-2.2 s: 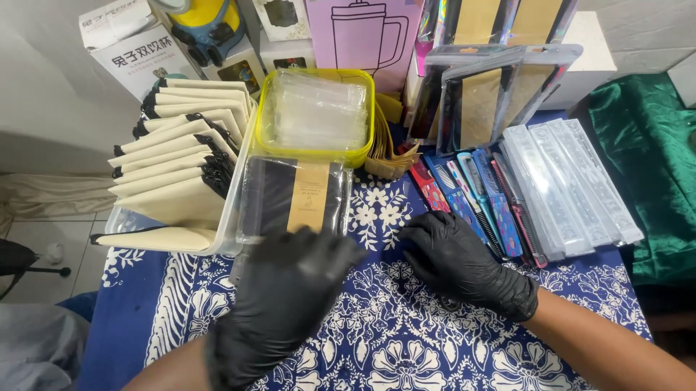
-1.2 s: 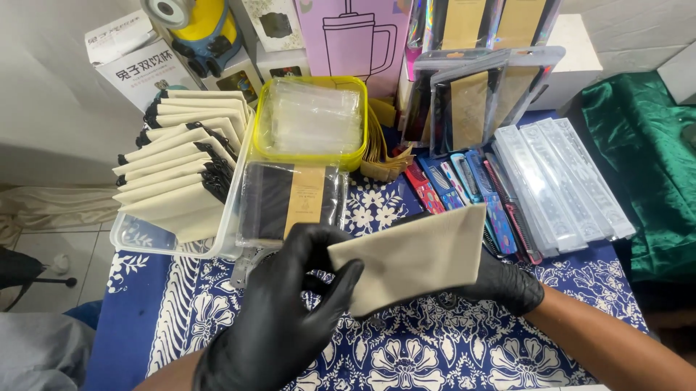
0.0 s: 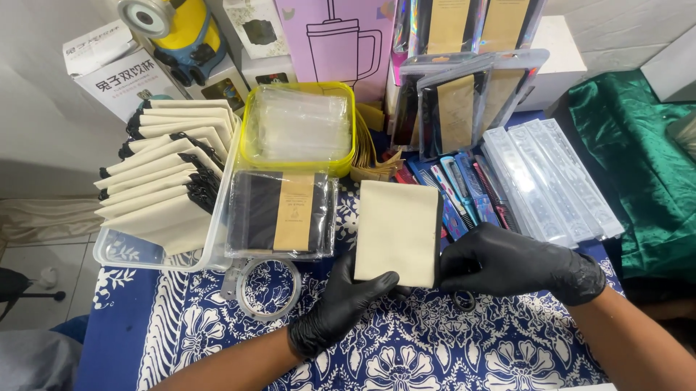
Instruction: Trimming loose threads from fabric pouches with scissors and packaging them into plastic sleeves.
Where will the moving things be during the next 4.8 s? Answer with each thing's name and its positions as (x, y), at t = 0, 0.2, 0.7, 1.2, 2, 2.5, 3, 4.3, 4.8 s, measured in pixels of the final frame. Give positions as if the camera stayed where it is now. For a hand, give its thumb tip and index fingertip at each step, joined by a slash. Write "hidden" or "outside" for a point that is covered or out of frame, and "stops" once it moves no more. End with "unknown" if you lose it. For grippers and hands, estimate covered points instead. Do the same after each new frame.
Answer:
cream fabric pouch with black zipper: (398, 234) (407, 240) (405, 240) (404, 243) (405, 257) (397, 286) (401, 290) (405, 296) (401, 302)
left hand: (395, 277)/(395, 248) (407, 277)/(383, 232) (411, 291)/(403, 244) (407, 293)/(401, 288) (431, 323)/(407, 304) (403, 282)/(397, 242) (384, 270)/(399, 240) (403, 270)/(408, 249) (404, 271)/(407, 253)
right hand: (445, 290)/(434, 286) (446, 295)/(443, 296) (433, 267)/(435, 270) (417, 289)/(423, 280) (437, 242)/(425, 212) (410, 278)/(400, 256) (412, 274)/(407, 253) (420, 264)/(414, 256) (415, 261)/(419, 255)

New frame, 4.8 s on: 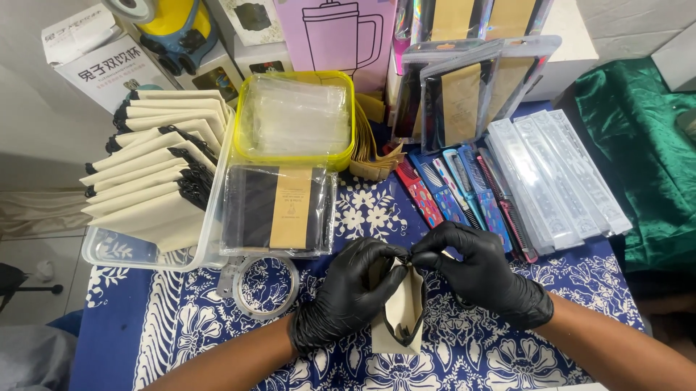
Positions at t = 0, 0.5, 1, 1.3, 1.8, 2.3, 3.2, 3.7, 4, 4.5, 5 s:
cream fabric pouch with black zipper: (400, 304) (395, 304) (393, 317) (393, 317) (391, 312) (390, 315) (407, 293) (416, 273) (402, 264) (397, 250) (399, 241)
left hand: (403, 270)/(406, 251) (397, 260)/(400, 252) (405, 267)/(407, 267) (401, 265)/(405, 266) (397, 263)/(401, 255) (398, 264)/(406, 259) (394, 267)/(397, 252) (399, 268)/(392, 237) (368, 248)/(363, 231) (365, 256)/(366, 249) (369, 284)/(380, 237)
right hand: (414, 259)/(418, 253) (425, 249)/(412, 238) (410, 267)/(406, 256) (418, 259)/(414, 253) (412, 264)/(408, 251) (420, 259)/(416, 256) (410, 288)/(399, 241) (432, 260)/(424, 245) (409, 299)/(422, 236) (428, 259)/(430, 229) (429, 264)/(423, 234)

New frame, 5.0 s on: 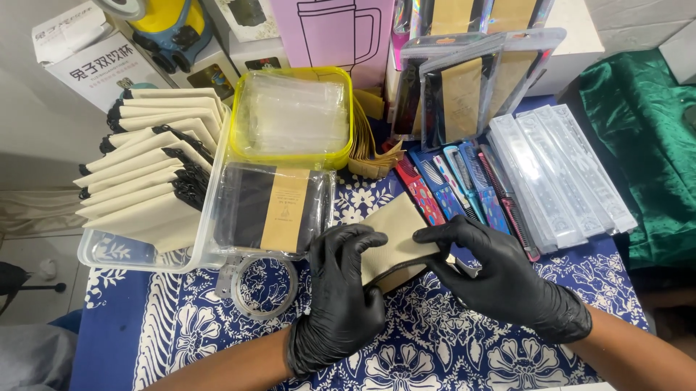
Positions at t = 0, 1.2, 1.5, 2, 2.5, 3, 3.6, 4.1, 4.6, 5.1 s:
cream fabric pouch with black zipper: (397, 241) (398, 278) (404, 285) (398, 289) (397, 287) (396, 287) (398, 287) stops
left hand: (367, 285)/(377, 237) (396, 260)/(405, 234) (392, 263)/(414, 245) (415, 276)/(414, 267) (412, 274)/(409, 262) (410, 268)/(412, 256) (409, 268)/(411, 252) (405, 267)/(407, 254) (411, 265)/(417, 259) (417, 274)/(419, 257)
right hand: (428, 264)/(421, 235) (421, 269)/(414, 254) (423, 268)/(428, 254) (425, 261)/(423, 257) (423, 273)/(408, 250) (426, 251)/(418, 245) (426, 252)/(428, 241) (411, 275)/(418, 249) (417, 270)/(418, 243) (430, 266)/(427, 266)

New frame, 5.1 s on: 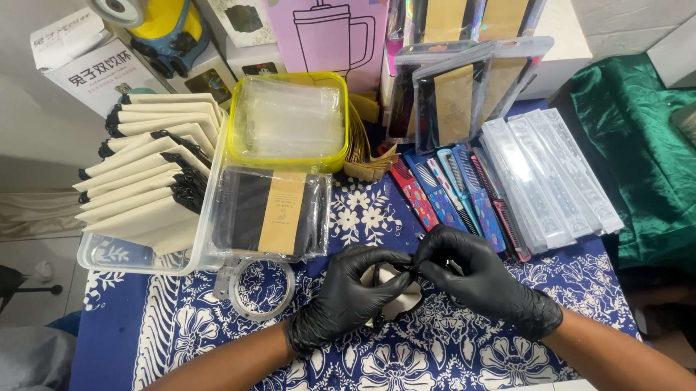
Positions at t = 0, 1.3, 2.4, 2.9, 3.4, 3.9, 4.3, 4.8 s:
cream fabric pouch with black zipper: (397, 290) (391, 291) (386, 284) stops
small black-handled scissors: (449, 268) (449, 268) (446, 264) (448, 272) (441, 270) (426, 271) stops
left hand: (411, 276)/(414, 259) (407, 273)/(409, 270) (396, 263)/(401, 248) (396, 261)/(394, 258) (395, 263)/(392, 261) (397, 263)/(392, 268) (397, 263)/(389, 270) (398, 261)/(395, 264)
right hand: (424, 268)/(422, 268) (430, 247)/(427, 249) (459, 282)/(447, 269) (459, 291)/(467, 282) (435, 306)/(439, 269) (427, 287)/(435, 267) (435, 288)/(434, 267) (432, 287)/(429, 265)

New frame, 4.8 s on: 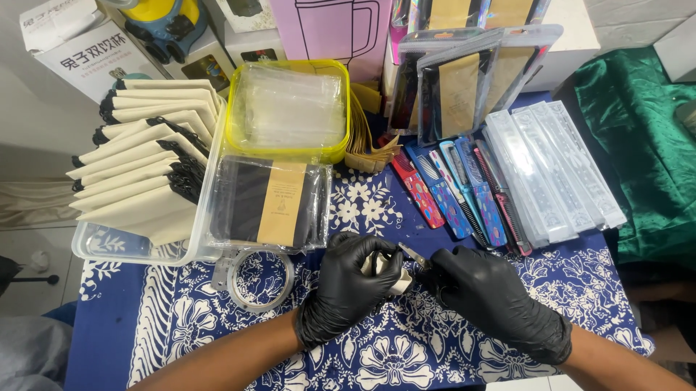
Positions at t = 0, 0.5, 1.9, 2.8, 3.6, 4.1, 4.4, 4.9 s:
small black-handled scissors: (425, 264) (426, 263) (423, 262) (426, 262) (472, 264) (492, 279) (486, 277) (452, 239)
right hand: (433, 279)/(430, 258) (434, 280)/(432, 264) (428, 282)/(432, 252) (432, 280)/(430, 248) (448, 302)/(438, 224) (477, 315)/(450, 230) (479, 316)/(450, 222) (460, 258)/(459, 224)

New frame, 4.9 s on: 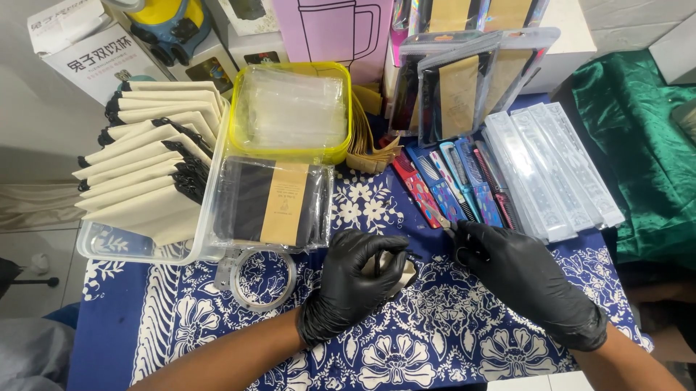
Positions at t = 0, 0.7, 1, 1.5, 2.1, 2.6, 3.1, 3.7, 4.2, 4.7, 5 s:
cream fabric pouch with black zipper: (391, 269) (406, 255) (406, 258) (407, 250) (400, 240) (403, 236) (419, 237) (422, 241) (399, 228) (400, 220) (404, 219)
small black-handled scissors: (454, 236) (457, 239) (459, 241) (464, 245) stops
left hand: (403, 257)/(405, 245) (410, 275)/(392, 217) (405, 283)/(400, 225) (405, 290)/(418, 242) (396, 270)/(404, 229) (390, 272)/(400, 230) (441, 315)/(420, 241) (413, 273)/(404, 233) (417, 282)/(394, 228) (411, 270)/(389, 225) (417, 277)/(407, 250)
right hand: (461, 257)/(459, 223) (429, 253)/(427, 240) (424, 258)/(431, 243) (434, 256)/(449, 252) (430, 252)/(430, 240) (439, 249)/(439, 234) (463, 233)/(468, 224) (465, 241)/(460, 207) (428, 282)/(420, 248) (425, 270)/(419, 259) (424, 275)/(418, 259)

